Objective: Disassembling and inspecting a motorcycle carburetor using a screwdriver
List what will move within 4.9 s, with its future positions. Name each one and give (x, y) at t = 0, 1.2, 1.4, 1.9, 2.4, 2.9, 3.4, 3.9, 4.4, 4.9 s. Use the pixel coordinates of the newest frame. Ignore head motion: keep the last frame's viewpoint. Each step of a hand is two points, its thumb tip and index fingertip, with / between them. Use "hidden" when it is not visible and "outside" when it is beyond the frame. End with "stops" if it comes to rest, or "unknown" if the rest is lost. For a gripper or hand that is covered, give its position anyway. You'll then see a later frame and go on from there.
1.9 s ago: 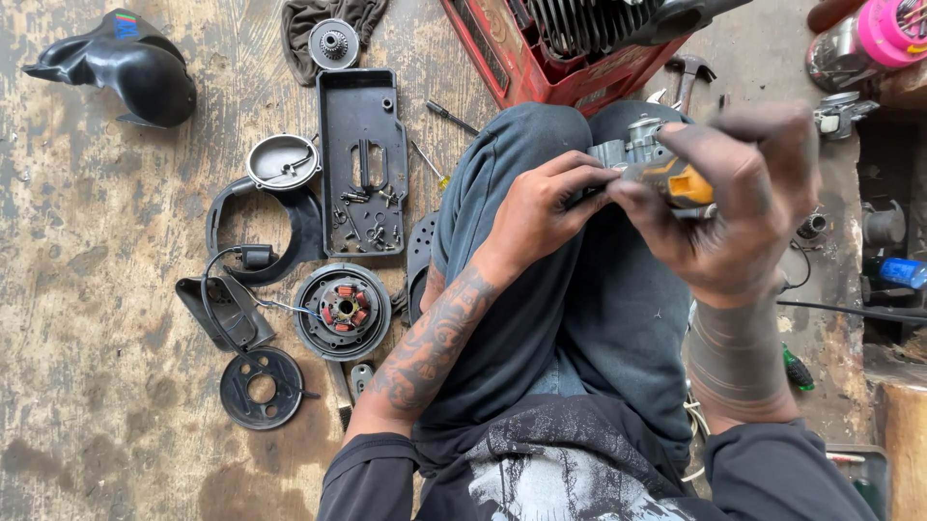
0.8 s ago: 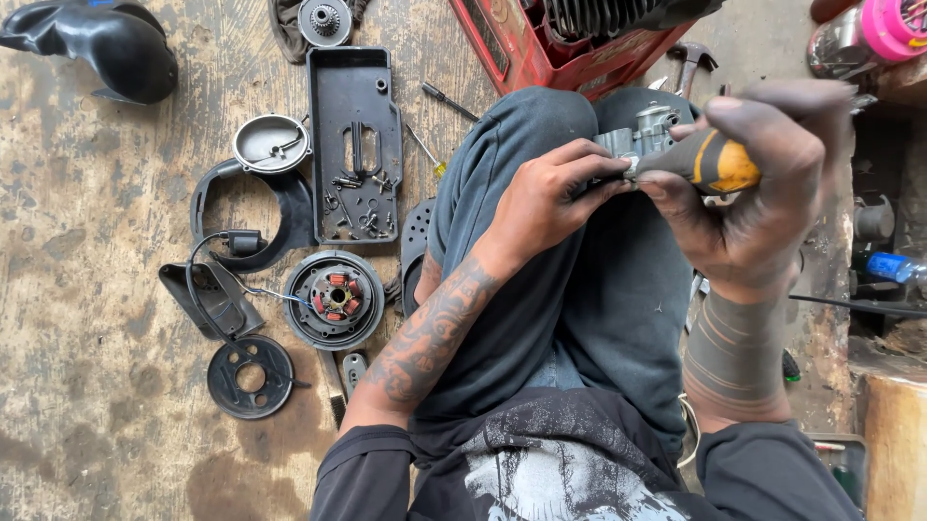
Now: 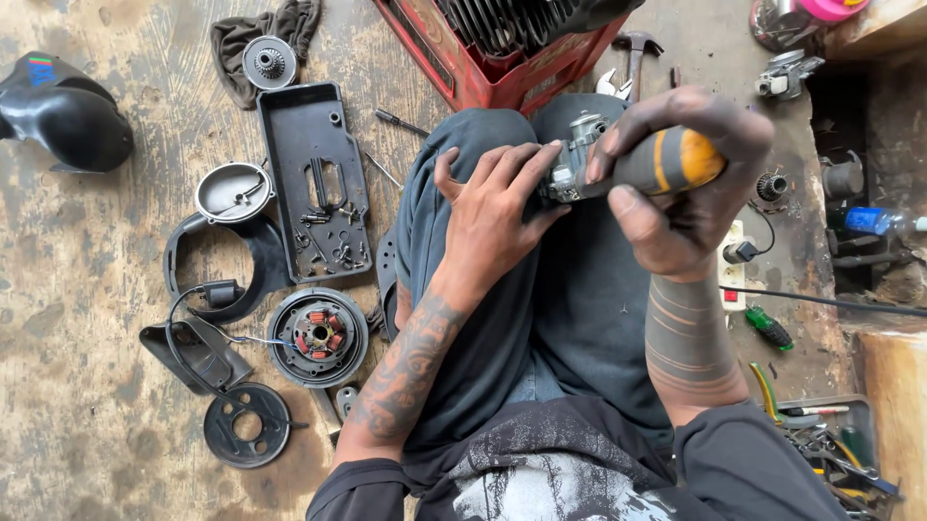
grey metal carburetor: (575, 159) (585, 192) (585, 194) (585, 197) (584, 198) (580, 196) (583, 199) (585, 200) (582, 210) (580, 212)
black and orange screwdriver: (655, 164) (726, 151) (729, 154) (720, 175) (694, 157) (703, 184) (693, 174) (696, 198) (766, 205) (751, 248)
left hand: (561, 209)/(557, 142) (573, 236)/(570, 136) (573, 241)/(570, 151) (570, 242)/(568, 153) (572, 243)/(567, 156) (566, 242)/(567, 156) (568, 243)/(569, 157) (568, 242)/(565, 162) (560, 252)/(571, 172) (555, 255)/(568, 184)
right hand: (622, 184)/(690, 110) (768, 162)/(788, 97) (775, 170)/(792, 106) (822, 193)/(781, 142) (759, 171)/(722, 193) (733, 189)/(692, 178) (745, 208)/(720, 223) (721, 215)/(700, 237) (926, 192)/(858, 218) (857, 292)/(810, 277)

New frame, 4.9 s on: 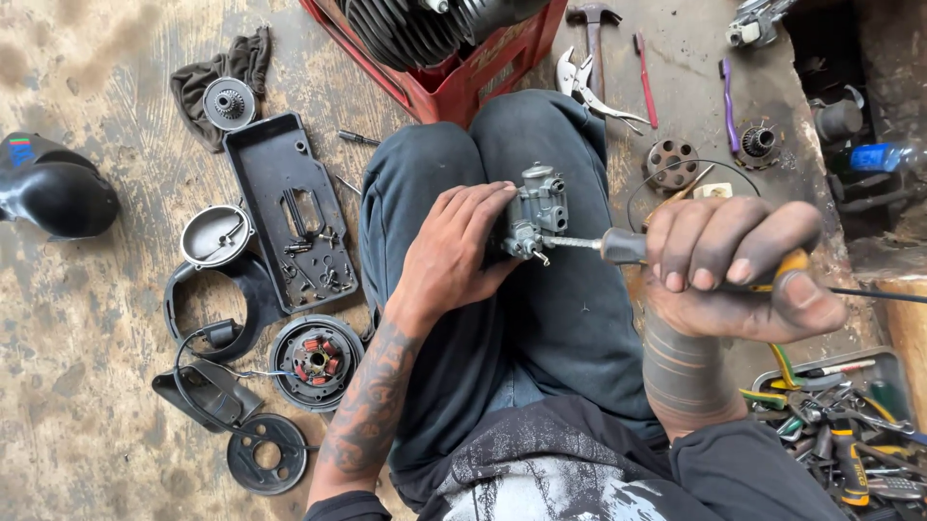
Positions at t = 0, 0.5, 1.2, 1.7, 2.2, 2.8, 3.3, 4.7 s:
grey metal carburetor: (533, 213) (534, 210) (536, 213) (534, 212) (506, 204) (462, 208) (450, 234) (435, 356)
black and orange screwdriver: (674, 255) (656, 257) (623, 262) (630, 256) (606, 137) (616, 171) (630, 218) (630, 218)
left hand: (517, 258)/(513, 188) (519, 257)/(514, 185) (517, 259)/(518, 187) (514, 258)/(516, 188) (511, 243)/(487, 194) (468, 256)/(482, 226) (456, 269)/(471, 239) (450, 394)/(457, 412)
right hand: (793, 284)/(747, 271) (737, 308)/(697, 294) (687, 332)/(659, 324) (690, 306)/(667, 300) (598, 129)/(596, 133) (588, 175)/(579, 159) (513, 282)/(510, 267) (522, 411)/(503, 376)

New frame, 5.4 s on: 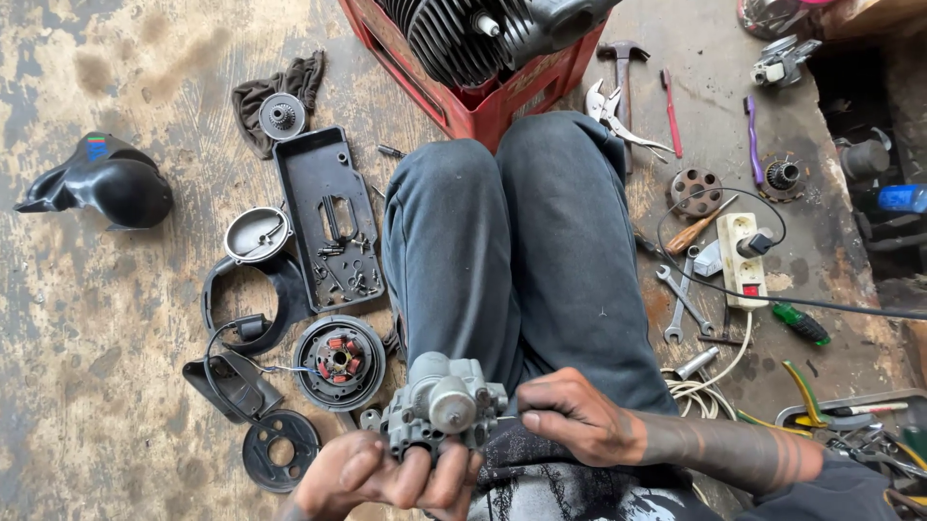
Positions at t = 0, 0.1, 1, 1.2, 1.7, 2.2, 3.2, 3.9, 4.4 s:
grey metal carburetor: (439, 408) (446, 423) (487, 371) (501, 303) (452, 194) (461, 179) (465, 164) (468, 174) (493, 173)
small brass-tipped valve plunger: hidden hidden hidden hidden hidden hidden hidden (375, 170) (481, 152)
left hand: (473, 451)/(450, 450) (488, 475)/(460, 457) (477, 392)/(500, 422) (492, 338)/(518, 341) (302, 331)/(289, 321) (330, 289)/(325, 287) (344, 252)/(340, 244) (371, 180)/(387, 163) (476, 162)/(479, 141)
right hand: (527, 420)/(539, 431) (538, 440)/(548, 447) (533, 411)/(453, 345) (535, 343)/(496, 258) (449, 215)/(454, 150) (472, 192)/(467, 136) (482, 180)/(478, 128) (513, 180)/(476, 130) (522, 167)/(519, 106)

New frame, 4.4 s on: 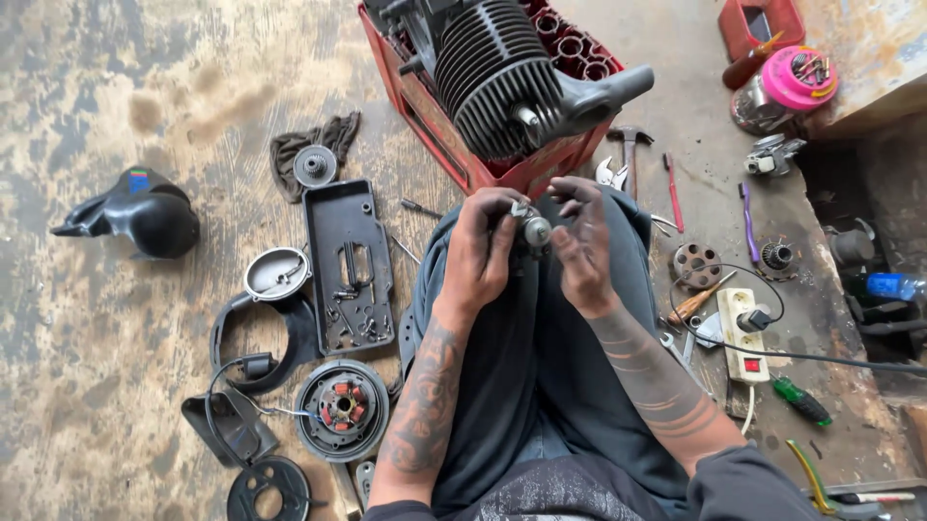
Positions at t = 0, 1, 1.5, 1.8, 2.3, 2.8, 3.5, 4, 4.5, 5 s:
grey metal carburetor: (527, 229) (522, 224) (519, 211) (513, 203) (516, 202) (518, 203) (518, 202) (515, 206) (506, 217) (495, 223)
small brass-tipped valve plunger: (519, 210) (568, 264) (557, 239) (539, 253) (534, 239) (533, 239) (528, 235) (528, 240) (521, 248) (514, 257)
left hand: (514, 217)/(517, 202) (523, 240)/(539, 191) (522, 220)/(531, 180) (518, 211)/(525, 173) (520, 211)/(526, 174) (521, 210)/(526, 174) (517, 203)/(523, 170) (517, 205)/(523, 171) (517, 212)/(514, 158) (327, 314)/(317, 301)
right hand: (554, 225)/(552, 176) (580, 264)/(586, 255) (558, 250)/(567, 251) (546, 265)/(547, 267) (542, 258)/(527, 262) (526, 238)/(527, 216) (520, 235)/(526, 209) (515, 251)/(531, 207) (491, 247)/(516, 180) (478, 252)/(511, 192)

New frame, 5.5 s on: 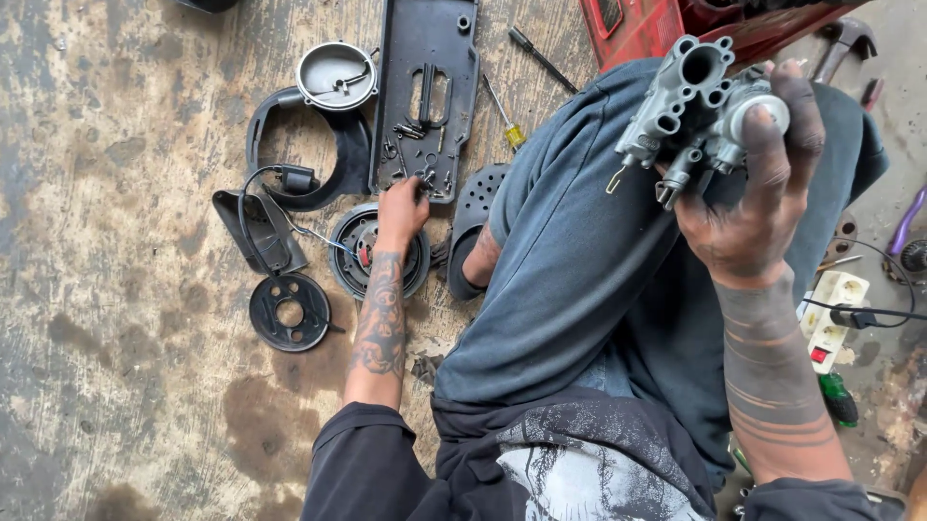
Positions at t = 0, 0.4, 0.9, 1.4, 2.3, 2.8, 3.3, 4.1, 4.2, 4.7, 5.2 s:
grey metal carburetor: (698, 113) (709, 104) (713, 99) (709, 104) (716, 110) (726, 117) (718, 123) (719, 124) (720, 123) (721, 118) (738, 117)
small brass-tipped valve plunger: (668, 191) (681, 185) (686, 181) (681, 184) (685, 190) (691, 197) (689, 199) (689, 200) (690, 198) (691, 195) (708, 197)
small metal screw: hidden hidden hidden hidden (459, 168) (465, 184) (514, 204) (535, 221) (534, 223) (529, 225) hidden
left hand: (423, 198)/(419, 186) (415, 176)/(416, 171) (442, 191)/(439, 179) (441, 191)/(436, 183) (449, 167)/(453, 159) (460, 195)/(454, 169) (503, 210)/(507, 190) (534, 240)/(529, 201) (534, 240)/(529, 203) (526, 237)/(522, 210) (443, 182)/(437, 179)
right hand: (673, 144)/(752, 110) (663, 137)/(781, 94) (669, 135)/(790, 85) (663, 132)/(780, 91) (667, 144)/(778, 101) (678, 144)/(790, 105) (678, 158)/(781, 106) (685, 156)/(780, 105) (692, 157)/(782, 105) (691, 151)/(786, 101) (707, 145)/(803, 103)

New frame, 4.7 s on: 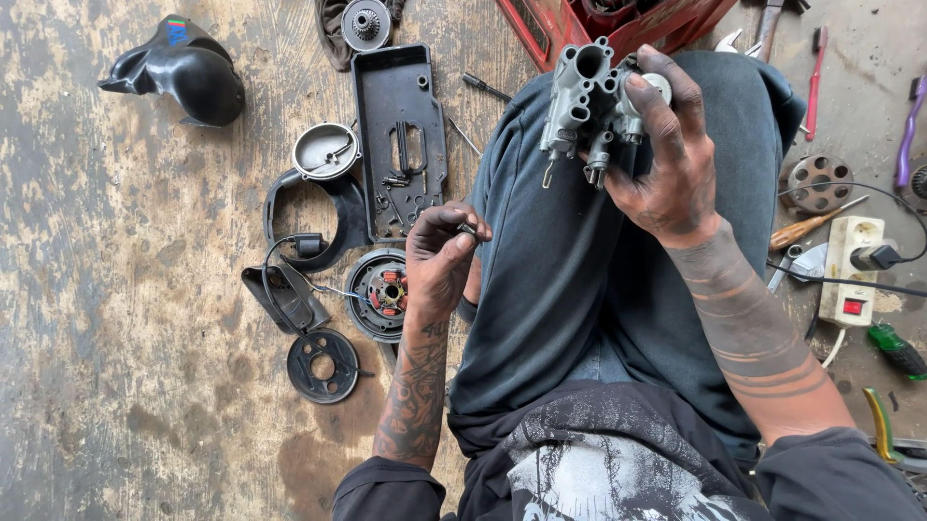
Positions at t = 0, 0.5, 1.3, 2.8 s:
left hand: (468, 241)/(459, 219) (420, 211)/(415, 209) (406, 232)/(406, 214) (410, 197)/(407, 191)

